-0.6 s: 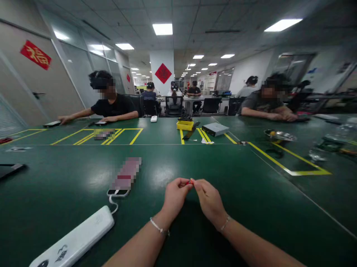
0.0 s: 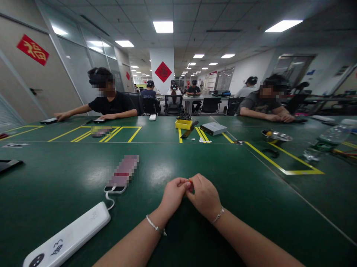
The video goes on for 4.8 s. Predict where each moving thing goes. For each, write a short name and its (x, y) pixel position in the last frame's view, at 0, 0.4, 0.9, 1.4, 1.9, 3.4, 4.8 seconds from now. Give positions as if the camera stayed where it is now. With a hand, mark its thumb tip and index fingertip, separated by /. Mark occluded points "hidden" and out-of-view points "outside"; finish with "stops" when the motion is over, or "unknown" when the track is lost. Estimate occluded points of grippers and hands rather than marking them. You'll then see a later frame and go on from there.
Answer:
small black connector body with metal contacts: (191, 188) (190, 186) (236, 167) (256, 175) (279, 184) hidden (182, 181)
small orange plastic cap: (191, 183) (192, 182) (235, 165) (280, 180) (275, 182) (275, 182) (238, 170)
left hand: (191, 184)/(191, 185) (190, 184)/(190, 185) (184, 181)/(185, 177) (185, 182)/(187, 181) (186, 186)/(188, 176) (187, 185)/(189, 179) (182, 176)/(186, 177)
right hand: (188, 186)/(191, 187) (189, 187)/(191, 186) (232, 168)/(233, 166) (273, 181)/(279, 183) (202, 177)/(203, 165) (238, 170)/(235, 168) (233, 171)/(232, 169)

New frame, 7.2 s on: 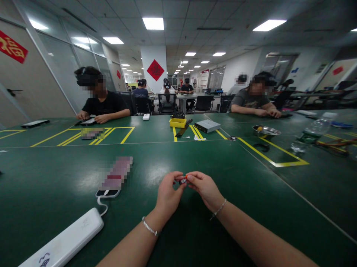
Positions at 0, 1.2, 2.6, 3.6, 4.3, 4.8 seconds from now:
small black connector body with metal contacts: (182, 182) (193, 173) (267, 176) hidden hidden (181, 179)
small orange plastic cap: (184, 178) (193, 170) (266, 174) stops
right hand: (187, 177)/(186, 177) (197, 169)/(196, 167) (181, 195)/(176, 180) (266, 174)/(267, 173) (212, 168)/(211, 169) (214, 167)/(214, 162)

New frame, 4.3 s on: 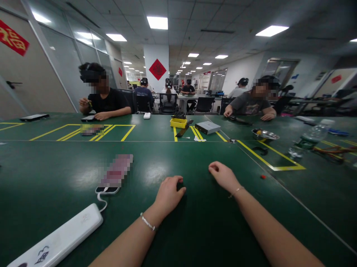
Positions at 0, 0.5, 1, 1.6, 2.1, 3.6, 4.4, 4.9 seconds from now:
small orange plastic cap: (263, 177) (263, 177) (237, 177) (193, 177) (190, 179) (184, 174) hidden hidden
left hand: (185, 189)/(184, 179) (181, 182)/(183, 176) (180, 181)/(182, 175) (181, 181)/(183, 174) (181, 180)/(183, 176) (182, 181)/(181, 177) (184, 183)/(183, 179) (180, 183)/(181, 179)
right hand: (212, 169)/(211, 170) (214, 168)/(214, 163) unknown

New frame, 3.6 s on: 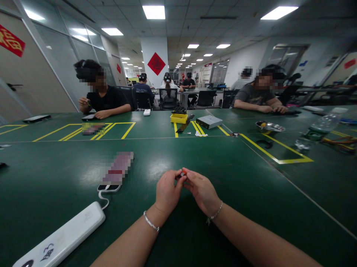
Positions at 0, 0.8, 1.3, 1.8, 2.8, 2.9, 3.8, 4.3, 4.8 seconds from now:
small black connector body with metal contacts: (181, 175) hidden hidden (270, 174) hidden hidden hidden hidden (176, 178)
small orange plastic cap: (183, 171) hidden hidden (268, 170) (268, 170) (268, 170) (268, 170) (268, 170) hidden
left hand: (183, 177)/(182, 173) (185, 180)/(184, 175) (181, 180)/(182, 175) (180, 179)/(181, 170) (182, 181)/(185, 173) (183, 181)/(185, 173) (184, 184)/(185, 175) (181, 187)/(184, 183) (181, 179)/(181, 177)
right hand: (189, 173)/(183, 170) (193, 167)/(193, 166) (263, 168)/(266, 169) (227, 159)/(229, 154) (266, 169)/(270, 167) (265, 170)/(268, 168) (242, 161)/(241, 159) (183, 185)/(182, 185) (244, 163)/(250, 157)

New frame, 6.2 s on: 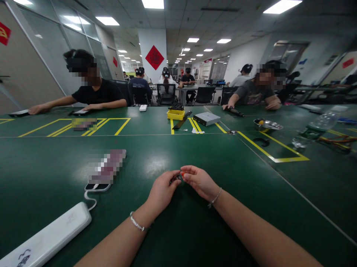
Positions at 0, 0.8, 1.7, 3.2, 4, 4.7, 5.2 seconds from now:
small black connector body with metal contacts: (178, 177) (174, 177) (242, 157) hidden hidden hidden (174, 174)
small orange plastic cap: (184, 175) (174, 172) (243, 155) hidden hidden hidden hidden
left hand: (179, 181)/(181, 174) (177, 178)/(176, 178) (175, 177)/(174, 164) (178, 186)/(180, 176) (182, 188)/(182, 177) (179, 183)/(181, 171) (176, 175)/(178, 170)
right hand: (183, 176)/(182, 171) (183, 177)/(178, 169) (236, 156)/(236, 157) (259, 167)/(257, 164) (196, 171)/(193, 172) (181, 179)/(178, 177) (285, 173)/(283, 173)

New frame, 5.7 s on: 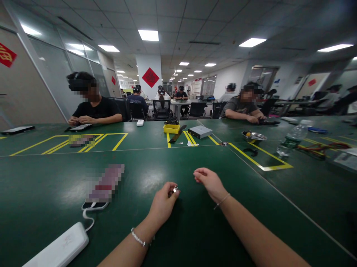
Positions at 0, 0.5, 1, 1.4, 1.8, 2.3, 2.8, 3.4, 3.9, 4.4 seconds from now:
small orange plastic cap: hidden hidden (178, 185) hidden hidden hidden hidden (179, 192) (219, 177) (249, 166)
left hand: (178, 191)/(178, 188) (178, 192)/(180, 190) (176, 190)/(177, 189) (177, 190)/(178, 190) (180, 196)/(183, 186) (180, 200)/(180, 195) (177, 196)/(178, 191) (179, 196)/(181, 190) (179, 197)/(181, 191) (177, 194)/(175, 185)
right hand: (196, 173)/(196, 173) (179, 185)/(179, 186) (179, 184)/(175, 186) (178, 186)/(176, 186) (181, 187)/(184, 187) (177, 194)/(181, 194) (177, 191)/(177, 191) (179, 189)/(178, 189) (176, 193)/(178, 194) (242, 167)/(245, 171)

